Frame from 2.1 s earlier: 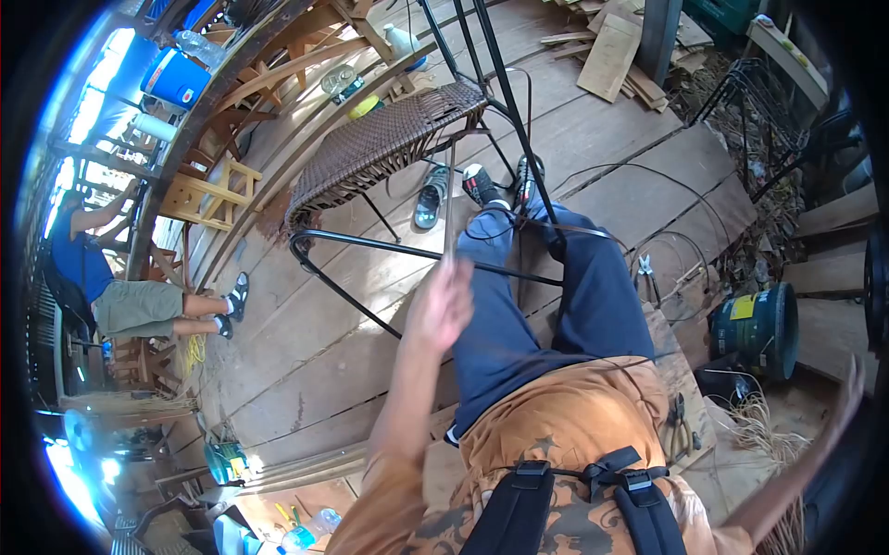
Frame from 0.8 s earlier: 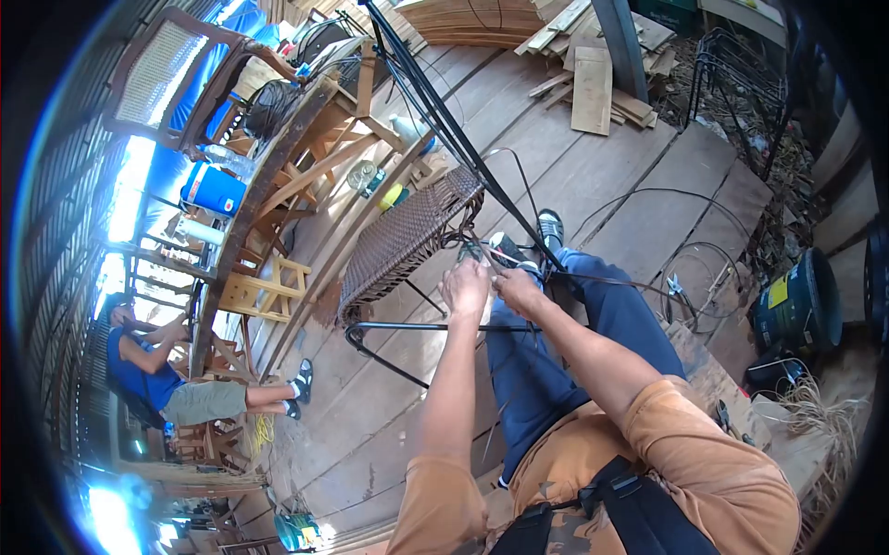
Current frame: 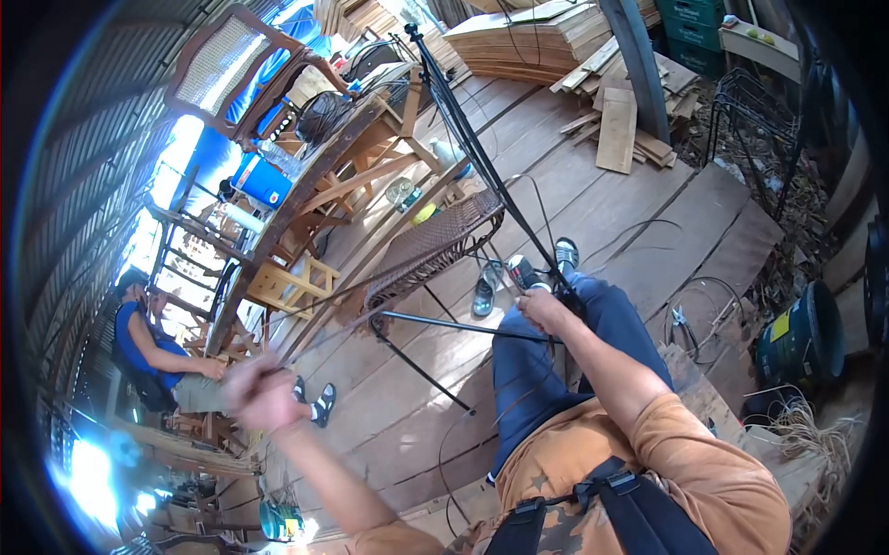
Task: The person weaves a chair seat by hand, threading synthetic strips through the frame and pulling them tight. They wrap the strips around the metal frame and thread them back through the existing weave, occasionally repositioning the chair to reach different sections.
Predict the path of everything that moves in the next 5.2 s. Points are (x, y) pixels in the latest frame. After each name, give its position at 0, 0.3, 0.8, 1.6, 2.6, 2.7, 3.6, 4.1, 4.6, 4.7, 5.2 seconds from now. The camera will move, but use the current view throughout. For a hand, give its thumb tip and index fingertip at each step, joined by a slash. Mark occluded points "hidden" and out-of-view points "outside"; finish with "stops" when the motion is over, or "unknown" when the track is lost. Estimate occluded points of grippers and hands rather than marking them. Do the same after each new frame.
long brown synthetic weaving strip: (507, 277) (511, 284) (516, 283) (530, 298) (530, 317) (530, 319) (532, 317) (533, 315) (502, 280) (505, 297) (500, 325)
left hand: (252, 386)/(257, 376) outside/(143, 549) (399, 411)/(390, 402) (325, 530)/(322, 530) unknown
right hand: (518, 304)/(520, 310) (522, 296)/(526, 303) (530, 303)/(535, 309) (538, 313)/(543, 321) unknown

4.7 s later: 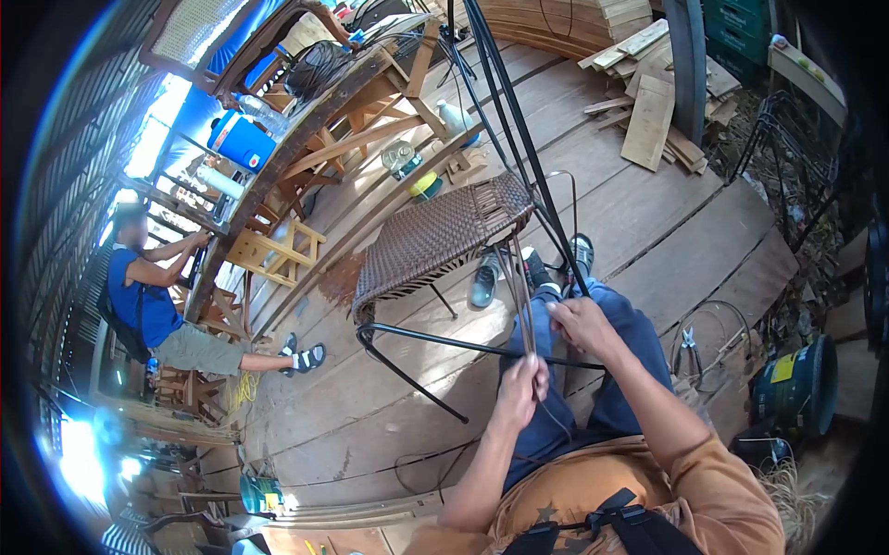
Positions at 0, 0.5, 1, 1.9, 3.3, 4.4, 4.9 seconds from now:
long brown synthetic weaving strip: (528, 330) (518, 362) (520, 379) (487, 332) (524, 302) (518, 299) (542, 280)
left hand: (529, 354)/(539, 368) (528, 443)/(520, 446) (480, 508)/(492, 510) (448, 541)/(449, 550) (548, 329)/(549, 337) (508, 243)/(508, 231) (532, 294)/(535, 269)
right hand: (550, 311)/(560, 330) (505, 269)/(502, 275) (517, 280)/(512, 286) (502, 243)/(503, 250) (515, 245)/(513, 250) (541, 275)/(535, 270) (558, 287)/(542, 283)

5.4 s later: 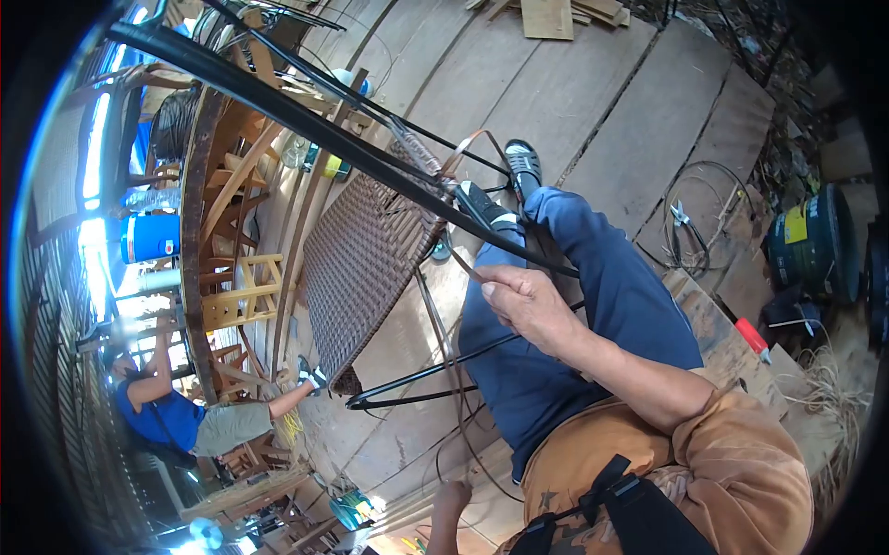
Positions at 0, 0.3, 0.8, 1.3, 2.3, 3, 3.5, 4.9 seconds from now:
long brown synthetic weaving strip: (465, 271) (438, 293) (426, 322) (443, 291) (419, 288) (404, 313) (431, 291) (445, 251)
left hand: (466, 470)/(461, 473) (430, 345)/(422, 333) (425, 229)/(421, 227) (410, 221)/(409, 225) (403, 214)/(409, 233) (378, 246)/(379, 249) (405, 251)/(401, 252) (424, 242)/(418, 227)
right hand: (488, 292)/(472, 282) (450, 312)/(433, 289) (455, 367)/(446, 347) (440, 272)/(436, 281) (445, 242)/(445, 242) (421, 235)/(427, 239) (416, 233)/(424, 232) (466, 259)/(456, 269)

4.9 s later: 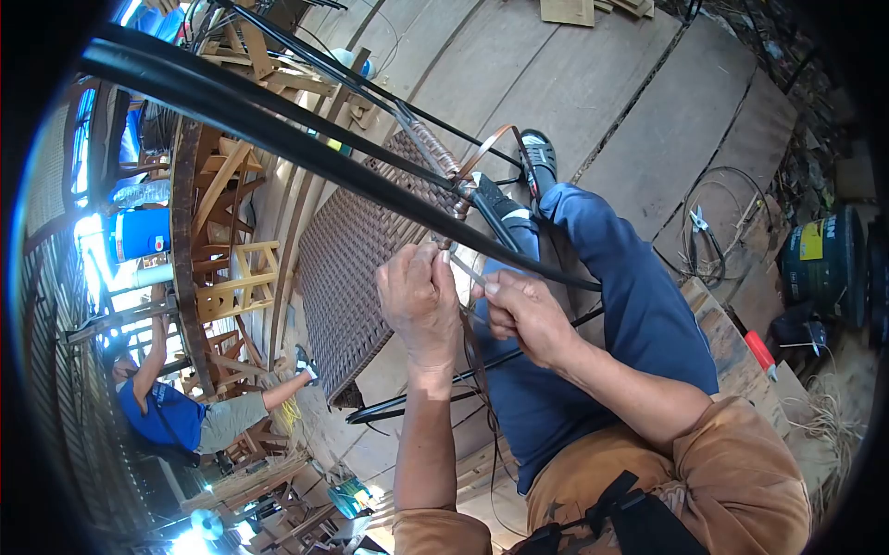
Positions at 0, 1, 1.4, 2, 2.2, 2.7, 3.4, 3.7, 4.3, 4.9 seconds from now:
long brown synthetic weaving strip: (465, 275) (525, 336) (436, 325) (446, 320) (486, 282) (440, 311) (452, 337) (439, 325) (442, 303) (431, 303)
left hand: (440, 262)/(434, 246) (450, 255)/(443, 243) (413, 230)/(411, 225) (429, 236)/(431, 238) (430, 242)/(429, 250) (403, 276)/(403, 270) (425, 305)/(426, 282) (415, 278)/(412, 281) (415, 271)/(408, 276) (432, 236)/(429, 249)
right hand: (490, 286)/(478, 297) (642, 525)/(579, 489) (504, 340)/(487, 351) (463, 301)/(468, 295) (459, 297)/(456, 292) (453, 261)/(449, 285) (453, 268)/(448, 280) (448, 266)/(440, 268) (443, 254)/(440, 252) (440, 249)/(437, 250)

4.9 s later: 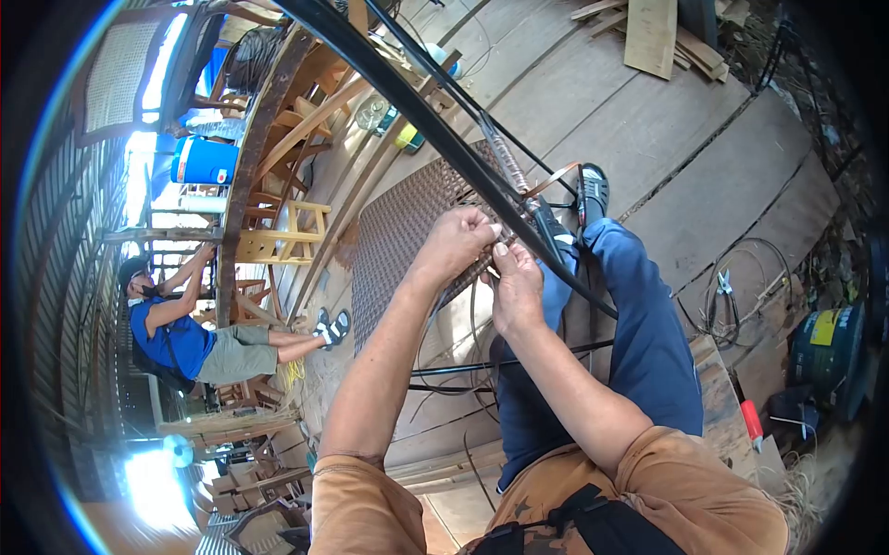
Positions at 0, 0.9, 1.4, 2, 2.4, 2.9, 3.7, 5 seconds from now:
black metal chair with brown woven seat: (420, 225) (419, 234) (425, 208) (395, 250) (364, 278) (383, 266) (386, 267) (413, 229)
long brown synthetic weaving strip: (479, 284) (481, 293) (470, 280) (499, 290) (469, 285) (495, 277) (507, 294) (487, 293)
left hand: (495, 230)/(490, 240) (494, 189)/(485, 181) (485, 167)/(476, 167) (500, 184)/(490, 196) (449, 184)/(448, 178) (424, 214)/(424, 213) (440, 249)/(437, 259) (462, 234)/(462, 226)
right hand: (498, 243)/(494, 243) (501, 244)/(504, 255) (506, 235)/(511, 238) (559, 288)/(554, 281) (484, 269)/(479, 239) (468, 230)/(467, 220) (479, 251)/(475, 245) (482, 244)/(478, 239)

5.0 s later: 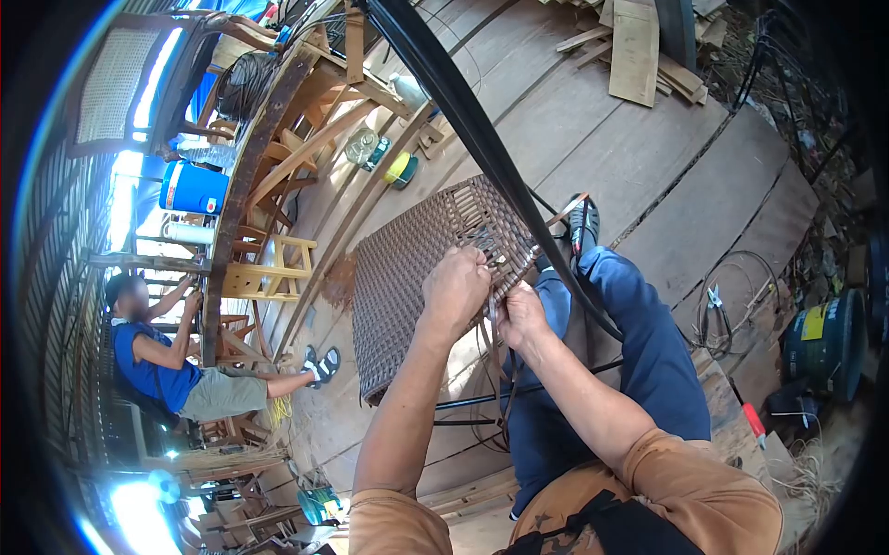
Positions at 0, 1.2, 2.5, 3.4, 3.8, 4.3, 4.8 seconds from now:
black metal chair with brown woven seat: (428, 264) (427, 257) (397, 309) (374, 328) (314, 447) (323, 400) (305, 309)
long brown synthetic weaving strip: (495, 326) (483, 336) (440, 345) stops
left hand: (478, 268)/(475, 260) (487, 254)/(487, 247) (470, 318)/(436, 298) (288, 461)/(311, 432) (315, 488)/(334, 462) (267, 388)/(271, 385) (237, 324)/(249, 315)
right hand: (495, 278)/(491, 273) (510, 302)/(498, 280) unknown

